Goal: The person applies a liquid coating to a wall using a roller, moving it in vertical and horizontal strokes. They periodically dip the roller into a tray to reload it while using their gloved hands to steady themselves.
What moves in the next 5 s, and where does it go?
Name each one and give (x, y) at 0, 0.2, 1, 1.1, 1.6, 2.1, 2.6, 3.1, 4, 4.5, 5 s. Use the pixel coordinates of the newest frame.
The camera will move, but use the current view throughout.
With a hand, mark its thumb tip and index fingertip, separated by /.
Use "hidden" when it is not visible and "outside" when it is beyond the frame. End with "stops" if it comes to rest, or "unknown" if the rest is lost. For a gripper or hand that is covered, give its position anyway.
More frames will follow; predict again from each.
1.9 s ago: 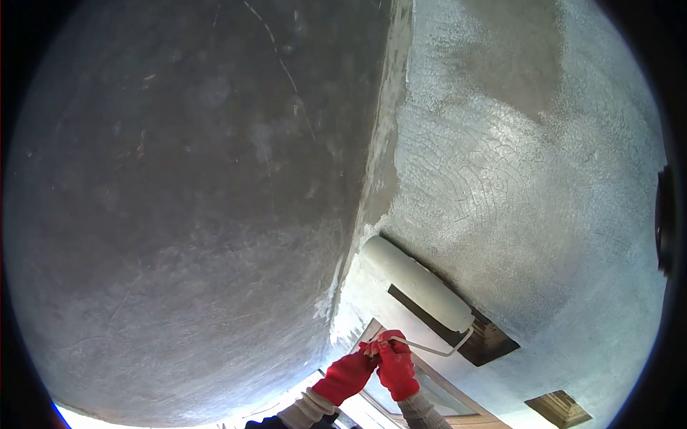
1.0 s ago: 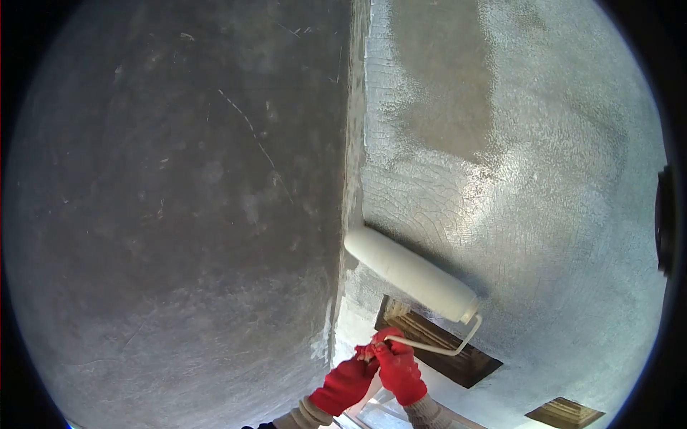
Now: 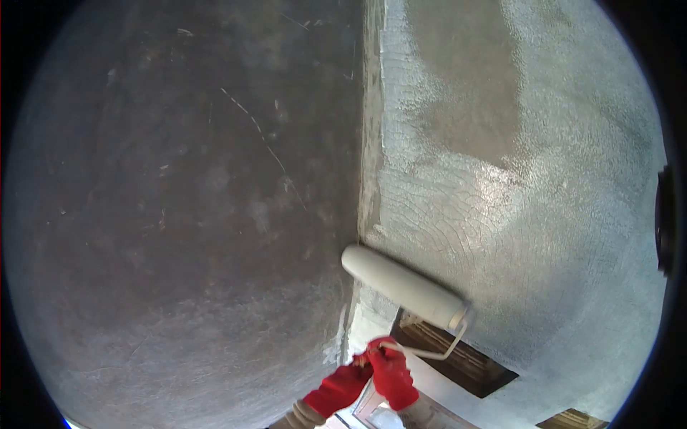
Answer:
paint roller: (406, 287) (400, 301) (408, 259) (407, 264) (410, 274) (418, 247) (428, 210) (434, 178) (436, 89) (496, 71) (484, 137)
left hand: (371, 373)/(374, 368) (366, 377)/(370, 372) (368, 360)/(376, 349) (371, 358)/(379, 345) (377, 362)/(372, 350) (376, 345)/(384, 330) (404, 318)/(389, 311) (406, 292)/(393, 298) (414, 211)/(395, 233) (456, 223)/(427, 231) (456, 279)/(431, 271)
right hand: (370, 350)/(368, 351) (368, 356)/(366, 355) (373, 330)/(369, 327) (375, 330)/(371, 324) (380, 365)/(380, 346) (402, 384)/(388, 369) (387, 379)/(378, 357) (375, 380)/(370, 353) (407, 387)/(386, 372) (419, 399)/(396, 384) (428, 414)/(409, 400)

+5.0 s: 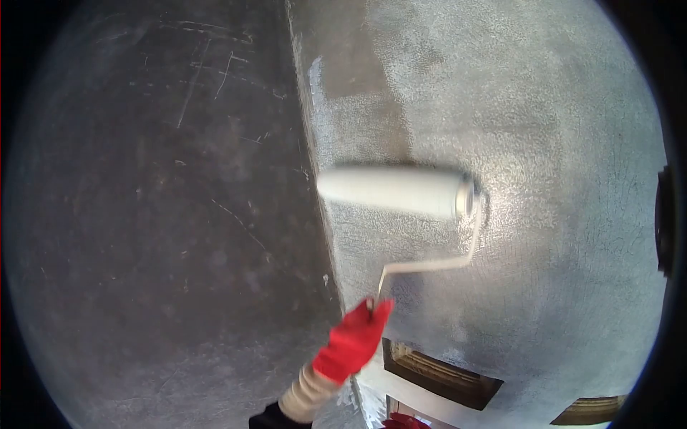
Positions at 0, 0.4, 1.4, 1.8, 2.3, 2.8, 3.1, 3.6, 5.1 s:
paint roller: (397, 192) (397, 174) (388, 154) (418, 137) (400, 118) (335, 61) (311, 54) (293, 35) outside
left hand: (391, 305)/(377, 304) (395, 287)/(386, 299) (389, 272)/(382, 293) (429, 278)/(416, 286) (422, 276)/(415, 264) (284, 271)/(302, 271) (268, 275)/(288, 281) (251, 275)/(271, 283) (257, 279)/(273, 284)
right hand: (411, 426)/(394, 416) (410, 415)/(391, 408) (405, 419)/(393, 405) (383, 371)/(400, 331) (388, 317)/(418, 279) (391, 222)/(398, 171) (376, 193)/(377, 141) (363, 169)/(367, 116) outside

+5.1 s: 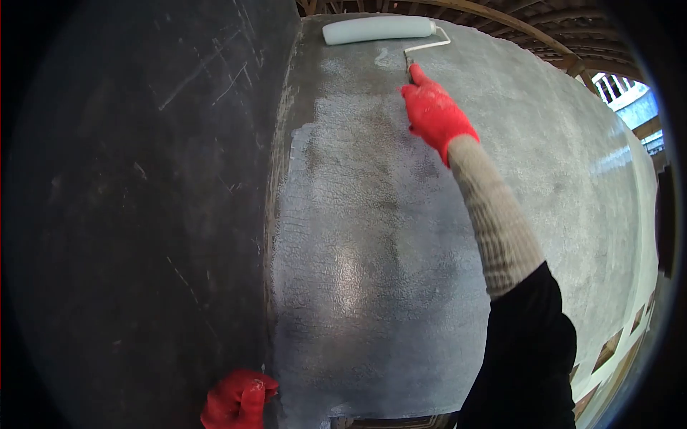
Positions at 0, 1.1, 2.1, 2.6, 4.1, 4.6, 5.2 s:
paint roller: (379, 29) (374, 20) (342, 19) (332, 15) hidden hidden (580, 358)
left hand: (256, 383)/(269, 386) (264, 377)/(266, 376) (262, 387)/(261, 379) (256, 385)/(253, 381) unknown
right hand: (404, 87)/(408, 72) (413, 69)/(405, 57) (402, 66)/(391, 58) (382, 63)/(372, 53) unknown

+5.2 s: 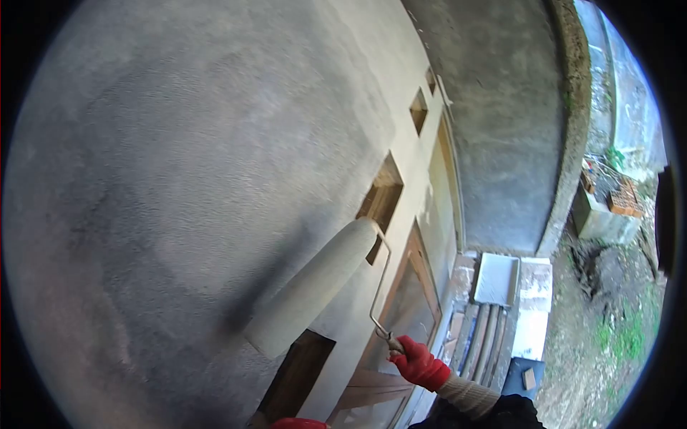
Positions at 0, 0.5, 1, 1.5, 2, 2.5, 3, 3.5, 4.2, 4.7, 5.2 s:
paint roller: (313, 287) (379, 277) (344, 304) (361, 318) (367, 320) (360, 316) (360, 314) (387, 320) (350, 240) (338, 119) (326, 24)
left hand: outside outside outside (329, 417)/(348, 415) (343, 416)/(353, 414) (342, 420)/(360, 415) (346, 419)/(366, 416) outside/(364, 427) (384, 365)/(400, 371) unknown
right hand: (392, 352)/(393, 346) (429, 342)/(428, 343) (414, 332)/(417, 329) (425, 343)/(429, 340) (430, 345)/(437, 340) (424, 344)/(434, 337) (426, 342)/(435, 337) (449, 348)/(454, 347) (425, 286)/(427, 285) unknown

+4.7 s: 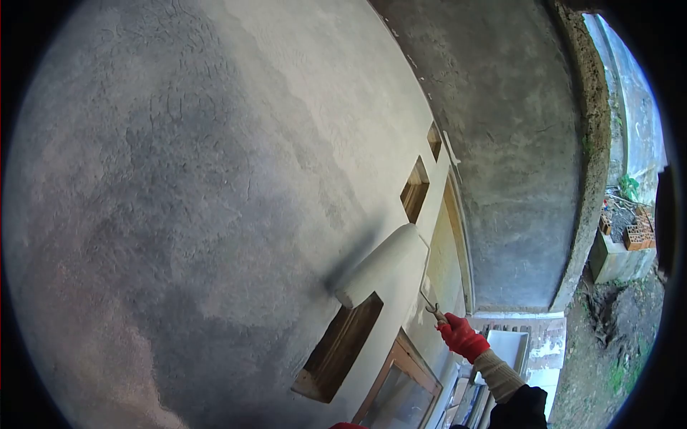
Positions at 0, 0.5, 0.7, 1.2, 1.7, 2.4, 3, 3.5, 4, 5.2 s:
paint roller: (279, 260) (268, 105) (323, 200) (349, 246) (318, 207) (367, 210) (305, 160) (295, 191) (357, 229) (346, 265)

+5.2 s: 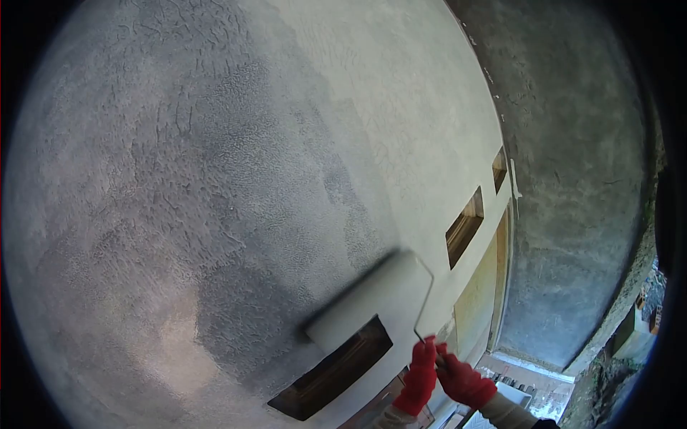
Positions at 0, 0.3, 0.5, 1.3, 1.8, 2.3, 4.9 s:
paint roller: (362, 300) (287, 168) (353, 295) (375, 280) (416, 264) (332, 178) hidden
left hand: (427, 340)/(433, 332) (405, 316)/(408, 294) (419, 339)/(421, 330) (452, 341)/(448, 342) (482, 333)/(472, 331) (409, 315)/(395, 300) unknown
right hand: (437, 368)/(440, 355) (404, 288)/(417, 279) (425, 366)/(430, 337) (447, 381)/(441, 365) (483, 371)/(476, 356) (429, 291)/(431, 253) unknown

